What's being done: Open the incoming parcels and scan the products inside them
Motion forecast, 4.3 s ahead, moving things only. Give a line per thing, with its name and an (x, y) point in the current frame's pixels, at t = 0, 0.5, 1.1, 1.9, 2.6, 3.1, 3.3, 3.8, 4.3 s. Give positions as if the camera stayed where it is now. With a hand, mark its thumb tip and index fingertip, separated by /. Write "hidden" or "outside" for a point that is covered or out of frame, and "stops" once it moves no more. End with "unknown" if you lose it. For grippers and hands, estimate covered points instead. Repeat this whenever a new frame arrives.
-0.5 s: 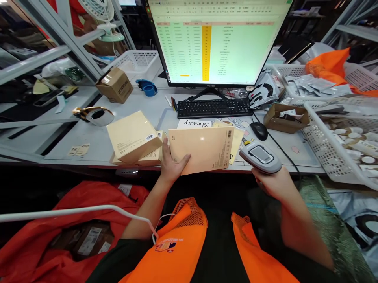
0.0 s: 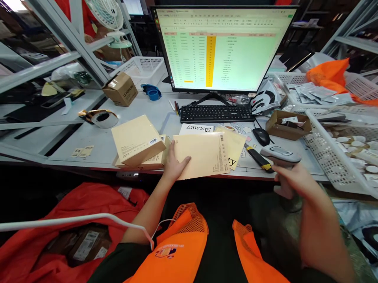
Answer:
gray barcode scanner: (281, 156) (287, 157) (295, 160) (295, 160) (299, 159) (297, 156) stops
flat white and beige beauty packet: (201, 155) (202, 159) (193, 194) (193, 194) (191, 180) (195, 179) (195, 177) (194, 174) (199, 163)
flat white and beige beauty packet with open flap: (197, 129) (197, 129) (191, 142) (244, 122) (233, 151) (233, 151) (222, 151) (223, 151) (226, 151)
left hand: (189, 156)/(172, 140) (189, 160)/(177, 144) (185, 194)/(185, 198) (179, 194)/(182, 195) (179, 180)/(178, 181) (182, 178)/(179, 178) (182, 177)/(179, 176) (187, 168)/(187, 166) (200, 140)/(202, 138)

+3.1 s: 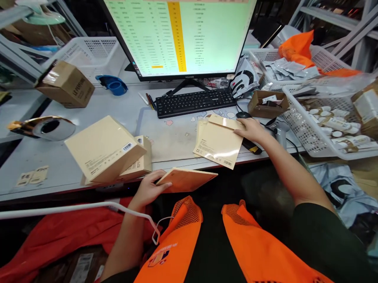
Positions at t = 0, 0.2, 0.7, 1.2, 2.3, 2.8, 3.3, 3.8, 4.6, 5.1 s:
flat white and beige beauty packet: (187, 179) (186, 177) (185, 174) (189, 159) (186, 162) stops
flat white and beige beauty packet with open flap: (220, 141) (210, 142) (211, 143) (213, 141) stops
left hand: (172, 181)/(169, 181) (172, 179)/(168, 179) (175, 169)/(175, 166) (185, 135)/(185, 132) (182, 133)/(183, 131) stops
right hand: (233, 130)/(234, 120) (223, 119)/(221, 114) (223, 126)/(221, 121) (228, 124)/(227, 119) (214, 107)/(217, 101) (215, 108)/(217, 104) (216, 104)/(220, 100) (214, 107)/(215, 103) (210, 109)/(212, 104) (211, 108)/(212, 103)

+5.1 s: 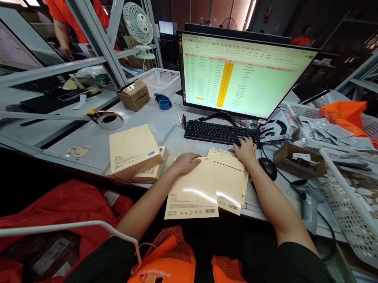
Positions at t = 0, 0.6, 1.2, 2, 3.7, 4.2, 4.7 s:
flat white and beige beauty packet: (193, 189) (194, 189) (190, 191) (242, 204) outside outside hidden
flat white and beige beauty packet with open flap: (229, 181) (229, 181) (227, 181) (200, 193) hidden hidden (211, 195)
left hand: (201, 160)/(201, 157) (203, 163)/(200, 156) (202, 159)/(201, 158) (237, 173)/(238, 154) unknown
right hand: (235, 145)/(238, 140) (235, 150)/(236, 145) (229, 165)/(229, 152) (251, 217)/(247, 202) unknown

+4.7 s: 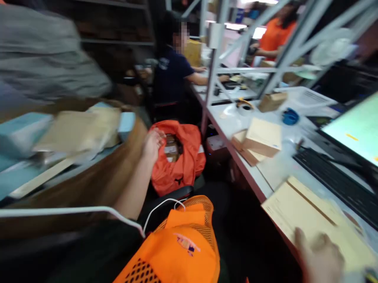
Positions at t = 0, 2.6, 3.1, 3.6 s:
yellow beauty sachet: (354, 244) hidden hidden (334, 228)

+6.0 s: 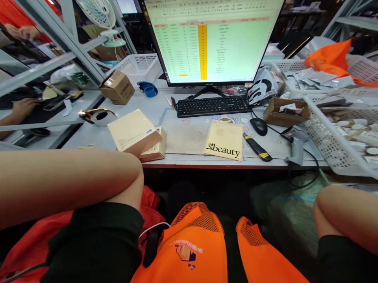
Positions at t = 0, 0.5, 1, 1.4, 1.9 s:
black and yellow utility knife: (257, 147) (257, 147) (257, 147) (255, 143) (247, 143)

